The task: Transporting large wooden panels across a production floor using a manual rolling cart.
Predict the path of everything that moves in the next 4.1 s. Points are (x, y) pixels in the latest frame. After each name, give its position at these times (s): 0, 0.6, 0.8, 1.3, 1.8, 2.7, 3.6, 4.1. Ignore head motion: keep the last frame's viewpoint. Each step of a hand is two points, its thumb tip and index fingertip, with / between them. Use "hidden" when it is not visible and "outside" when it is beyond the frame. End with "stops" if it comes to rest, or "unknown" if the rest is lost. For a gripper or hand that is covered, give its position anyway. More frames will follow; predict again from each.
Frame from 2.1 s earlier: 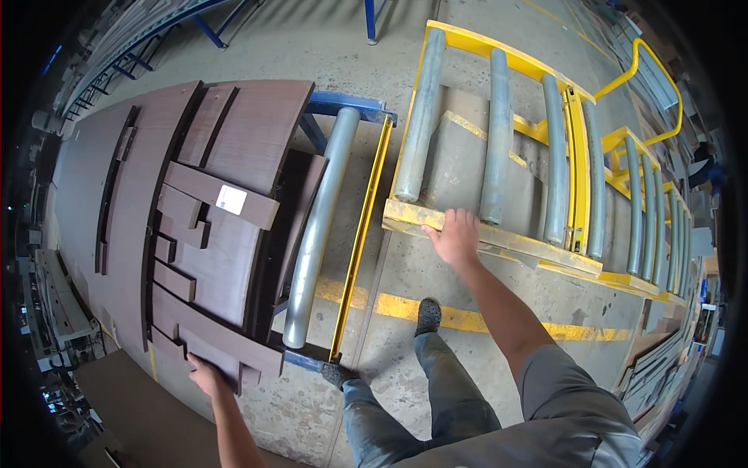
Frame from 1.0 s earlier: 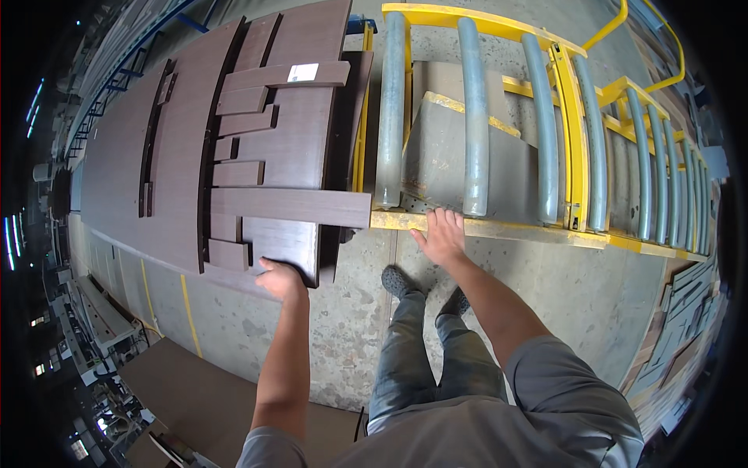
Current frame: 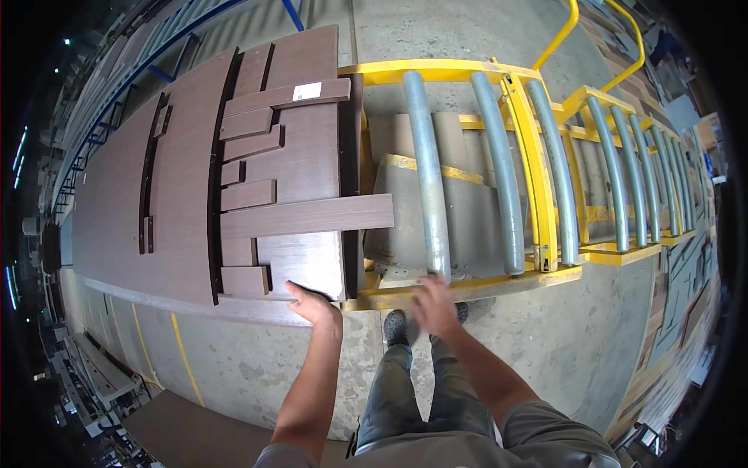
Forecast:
stack of brown wooden panels: (205, 187) (207, 179) (206, 179) (197, 189) (189, 190) (185, 170) (261, 85) (299, 86)
left hand: (286, 282)/(295, 287) (284, 287)/(293, 283) (285, 290)/(292, 284) (290, 291)/(300, 291) (296, 294)/(305, 299) (302, 298)/(317, 306) (394, 315)/(401, 319) (462, 310)/(454, 310)
right hand: (416, 304)/(420, 283) (471, 274)/(484, 253) (462, 273)/(474, 252) (505, 268)/(517, 251) (499, 253)/(507, 240) (579, 385)/(577, 379) (608, 420)/(599, 421) (625, 417)/(634, 403)

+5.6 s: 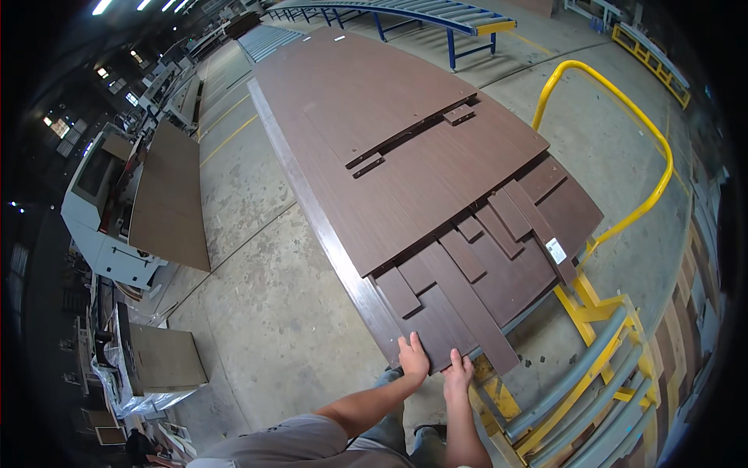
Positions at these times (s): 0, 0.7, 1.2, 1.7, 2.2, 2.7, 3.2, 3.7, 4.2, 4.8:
stack of brown wooden panels: (392, 152) (399, 161) (413, 172) (526, 252) (558, 289) (580, 299) (499, 233) (398, 169) (437, 202) (544, 257)
left hand: (413, 333)/(408, 339) (409, 350)/(406, 354) (328, 247)/(338, 251) unknown
right hand: (455, 351)/(452, 351) (457, 360)/(454, 359) (463, 359)/(461, 366) (467, 362)/(460, 373) (492, 400)/(481, 409) (507, 428)/(503, 426) (512, 427)/(510, 425) (535, 423)/(540, 419) (519, 420)/(519, 426) (509, 419)/(503, 422)

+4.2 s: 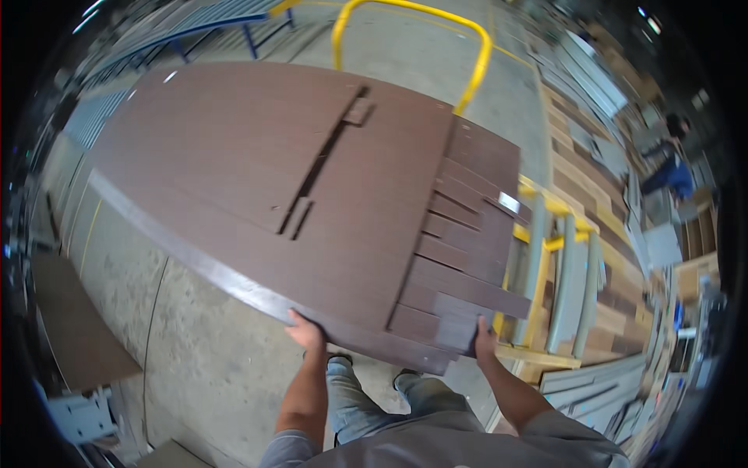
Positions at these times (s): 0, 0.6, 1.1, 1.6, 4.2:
stack of brown wooden panels: (304, 187) (415, 184) (423, 182) (490, 244) (416, 226)
left hand: (293, 307)/(294, 319) (287, 302)/(292, 312) (278, 301)/(290, 307) (365, 405)/(353, 406) (394, 359)/(388, 352)
right hand: (484, 319)/(488, 323) (474, 322)/(472, 329) (465, 320)/(463, 328) (491, 361)/(484, 362) (573, 361)/(573, 357)

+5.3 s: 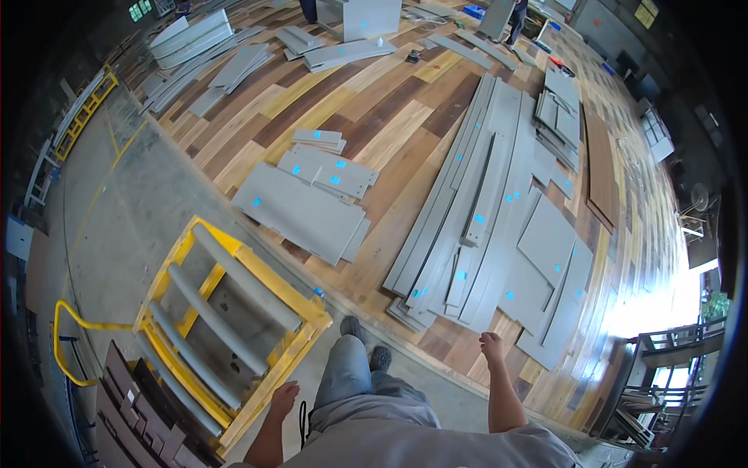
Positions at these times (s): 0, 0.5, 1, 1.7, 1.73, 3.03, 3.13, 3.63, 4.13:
left hand: (297, 388)/(297, 383) (285, 300)/(288, 301) (334, 156)/(335, 157) (329, 120)/(329, 121) (329, 113)/(329, 114) (221, 102)/(224, 110) (197, 112)/(199, 120) (157, 159)/(160, 164) (85, 236)/(87, 242)
right hand: (479, 336)/(477, 336) (457, 315)/(454, 315) (442, 263)/(437, 260) (415, 63)/(414, 67) (412, 65)/(412, 68) (234, 67)/(236, 67) (226, 76)/(228, 75) (128, 140)/(130, 141) (124, 175)/(125, 177)

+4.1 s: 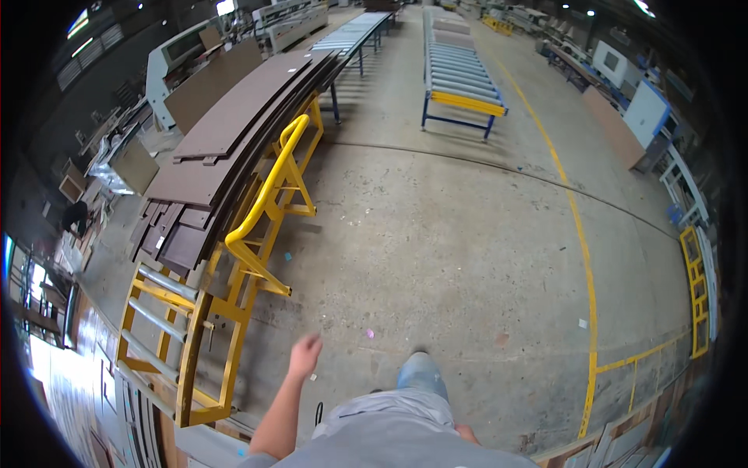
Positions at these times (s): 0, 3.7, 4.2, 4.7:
right hand: (448, 431)/(449, 429) (304, 125)/(302, 125) (305, 130)/(303, 134) (281, 109)/(276, 104)

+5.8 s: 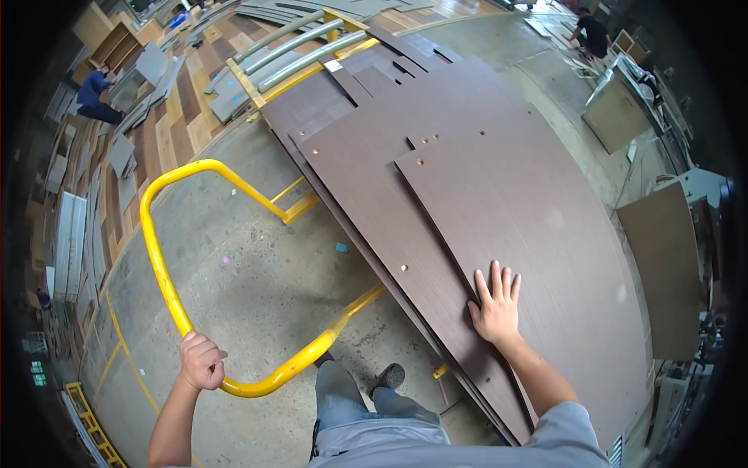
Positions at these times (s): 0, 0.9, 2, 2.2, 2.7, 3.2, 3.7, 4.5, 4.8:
stack of brown wooden panels: (503, 222) (521, 278) (473, 204) (462, 183) (436, 161) (429, 145) (442, 153) (515, 287) (515, 287)
yellow roller cart: (310, 205) (295, 209) (295, 209) (295, 209) (295, 209) (295, 209) (295, 209) (295, 209) (383, 299)
left hand: (219, 364)/(221, 360) (289, 324)/(288, 306) (362, 217)/(340, 223) (351, 200)/(329, 207) (328, 169)/(309, 178) (313, 148)/(296, 159) (311, 137)/(297, 150) (224, 242)/(235, 236) (210, 264)/(207, 255)
right hand: (474, 306)/(482, 273) (451, 309)/(458, 279) (466, 316)/(483, 285) (452, 301)/(469, 268) unknown

